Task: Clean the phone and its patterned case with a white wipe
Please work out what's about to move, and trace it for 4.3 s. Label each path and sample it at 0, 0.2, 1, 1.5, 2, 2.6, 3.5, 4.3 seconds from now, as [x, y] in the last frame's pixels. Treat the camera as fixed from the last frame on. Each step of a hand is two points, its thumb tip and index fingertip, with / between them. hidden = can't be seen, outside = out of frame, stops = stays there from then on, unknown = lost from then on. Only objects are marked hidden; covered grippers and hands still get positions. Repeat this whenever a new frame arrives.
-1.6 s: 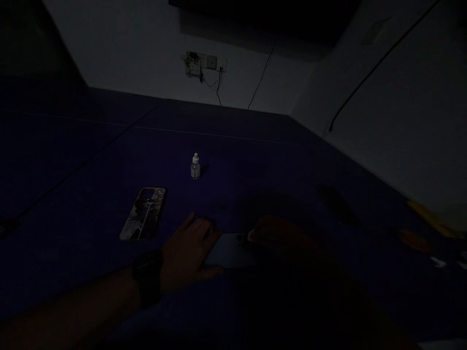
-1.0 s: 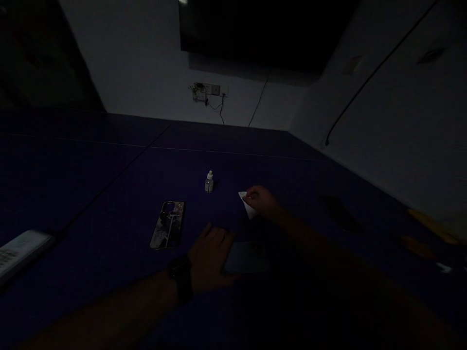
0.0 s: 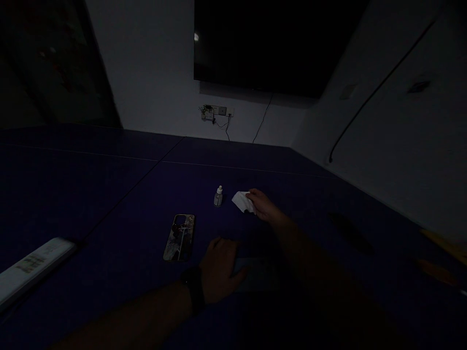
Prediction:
blue smartphone: [253, 275] [252, 275] [255, 272] [258, 274] [255, 240] [247, 249] [256, 248] [259, 257]
patterned phone case: [180, 237] [180, 237] [180, 237] [180, 237] [180, 237] [190, 224] [259, 245] [262, 263]
white wipe: [243, 201] [243, 210] [251, 211] stops
left hand: [248, 270]/[246, 248] [247, 269]/[245, 247] [252, 282]/[247, 248] [251, 302]/[247, 266] [262, 258]/[239, 244] [202, 231]/[189, 225] [264, 257]/[247, 228] [250, 259]/[241, 247]
right hand: [241, 193]/[241, 193] [244, 201]/[244, 196] [257, 252]/[254, 244] [272, 299]/[261, 263] [260, 238]/[251, 234] [261, 232]/[246, 232] [262, 235]/[248, 229] [269, 252]/[258, 234]

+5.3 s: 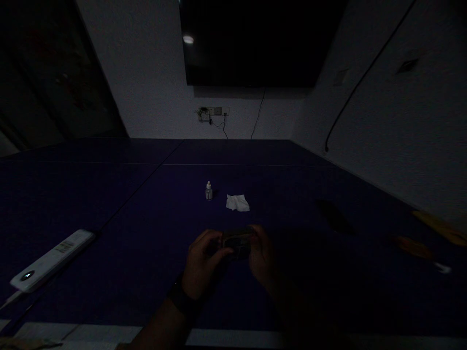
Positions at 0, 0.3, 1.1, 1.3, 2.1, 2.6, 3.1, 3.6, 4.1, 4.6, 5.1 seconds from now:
blue smartphone: [236, 245] [239, 246] [239, 248] [239, 248] [239, 228] [236, 233] [231, 237] [229, 235] [231, 232] [218, 236] [219, 229]
patterned phone case: [236, 247] [238, 248] [239, 249] [239, 249] [239, 229] [236, 232] [231, 237] [229, 235] [231, 232] [218, 237] [219, 230]
left hand: [232, 247]/[227, 241] [229, 242]/[231, 236] [228, 247]/[231, 248] [226, 244]/[229, 246] [211, 229]/[200, 212] [227, 234]/[229, 227] [223, 237]/[226, 234] [225, 236]/[225, 234] [213, 233]/[220, 253] [198, 216]/[223, 228] [208, 211]/[226, 217]
right hand: [250, 233]/[240, 232] [254, 232]/[245, 231] [256, 245]/[242, 243] unknown

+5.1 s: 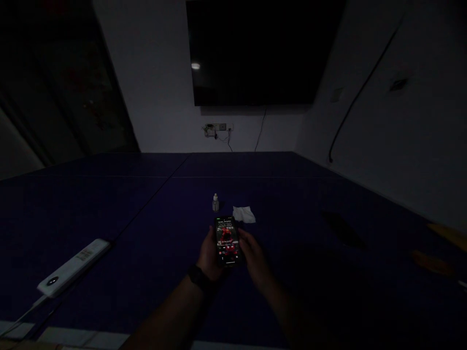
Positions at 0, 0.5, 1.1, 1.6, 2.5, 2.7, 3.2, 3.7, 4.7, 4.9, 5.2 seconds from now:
blue smartphone: [227, 240] [230, 244] [231, 250] [232, 252] [232, 252] [232, 252] [232, 252] [230, 234] [234, 237] stops
patterned phone case: [227, 241] [230, 245] [231, 251] [232, 253] [232, 253] [232, 253] [232, 253] [230, 235] [234, 237] stops
left hand: [216, 222]/[234, 228] [223, 225]/[235, 236] [223, 228]/[226, 239] unknown
right hand: [241, 238]/[236, 231] [239, 239]/[236, 240] [240, 247]/[237, 243] [248, 245]/[243, 238] [251, 233]/[257, 220] [251, 233]/[256, 220] [246, 236]/[246, 239] [239, 234]/[235, 227] [245, 227]/[232, 232] [244, 227]/[230, 229] [242, 231]/[238, 226]

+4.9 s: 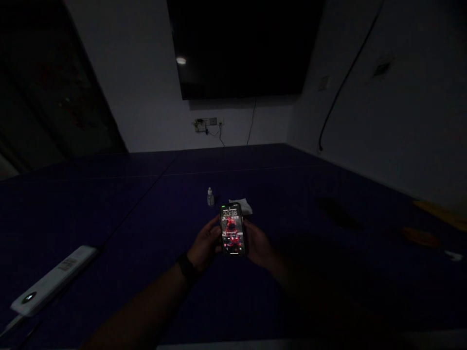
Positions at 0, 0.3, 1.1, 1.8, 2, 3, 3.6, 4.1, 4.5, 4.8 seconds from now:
blue smartphone: [232, 229] [234, 232] [231, 229] [228, 225] [228, 226] [237, 227] [227, 235] [226, 238] stops
left hand: [223, 229]/[222, 215] [227, 231]/[229, 218] [224, 229]/[225, 214] [221, 226]/[221, 212] [223, 227]/[224, 213] [225, 229]/[227, 220] [225, 234]/[229, 238] [222, 237]/[225, 242] [223, 238]/[225, 245] [226, 240]/[226, 245]
right hand: [241, 218]/[227, 222] [239, 222]/[235, 218] [241, 218]/[239, 218] [239, 228]/[233, 216] [239, 228]/[234, 216] unknown

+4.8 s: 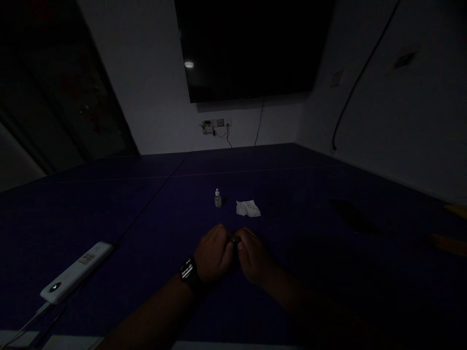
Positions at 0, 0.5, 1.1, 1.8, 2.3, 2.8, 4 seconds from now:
blue smartphone: [235, 242] [237, 245] [239, 251] [247, 252] [258, 259] [260, 258] [260, 267]
patterned phone case: [235, 240] [236, 243] [237, 249] [243, 247] [253, 252] [257, 252] [252, 261]
left hand: [233, 242]/[234, 247] [234, 242]/[234, 249] [236, 247]/[235, 252] [238, 241]/[235, 252] [254, 243]/[249, 250] [257, 244]/[252, 250] [260, 241]/[258, 244]
right hand: [238, 243]/[234, 249] [240, 242]/[237, 250] [244, 246]/[238, 251] [243, 260]/[242, 244] [249, 254]/[255, 245] [246, 252]/[254, 249] [247, 267]/[259, 262]

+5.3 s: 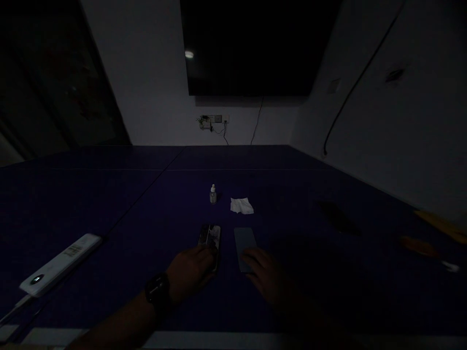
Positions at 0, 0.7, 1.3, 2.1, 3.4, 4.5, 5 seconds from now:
small clear bottle with white cap: [213, 194] [213, 194] [213, 194] [213, 194] [237, 189] [229, 192] [236, 189]
left hand: [211, 273]/[216, 264] [214, 274]/[218, 264] [211, 258]/[209, 251] [206, 196]/[205, 196] [242, 184]/[240, 180] [233, 188]/[231, 184] [239, 185]/[236, 181]
right hand: [251, 274]/[238, 258] [250, 271]/[237, 257] [243, 210]/[239, 204] [245, 203]/[245, 199] [242, 196]/[237, 198] unknown

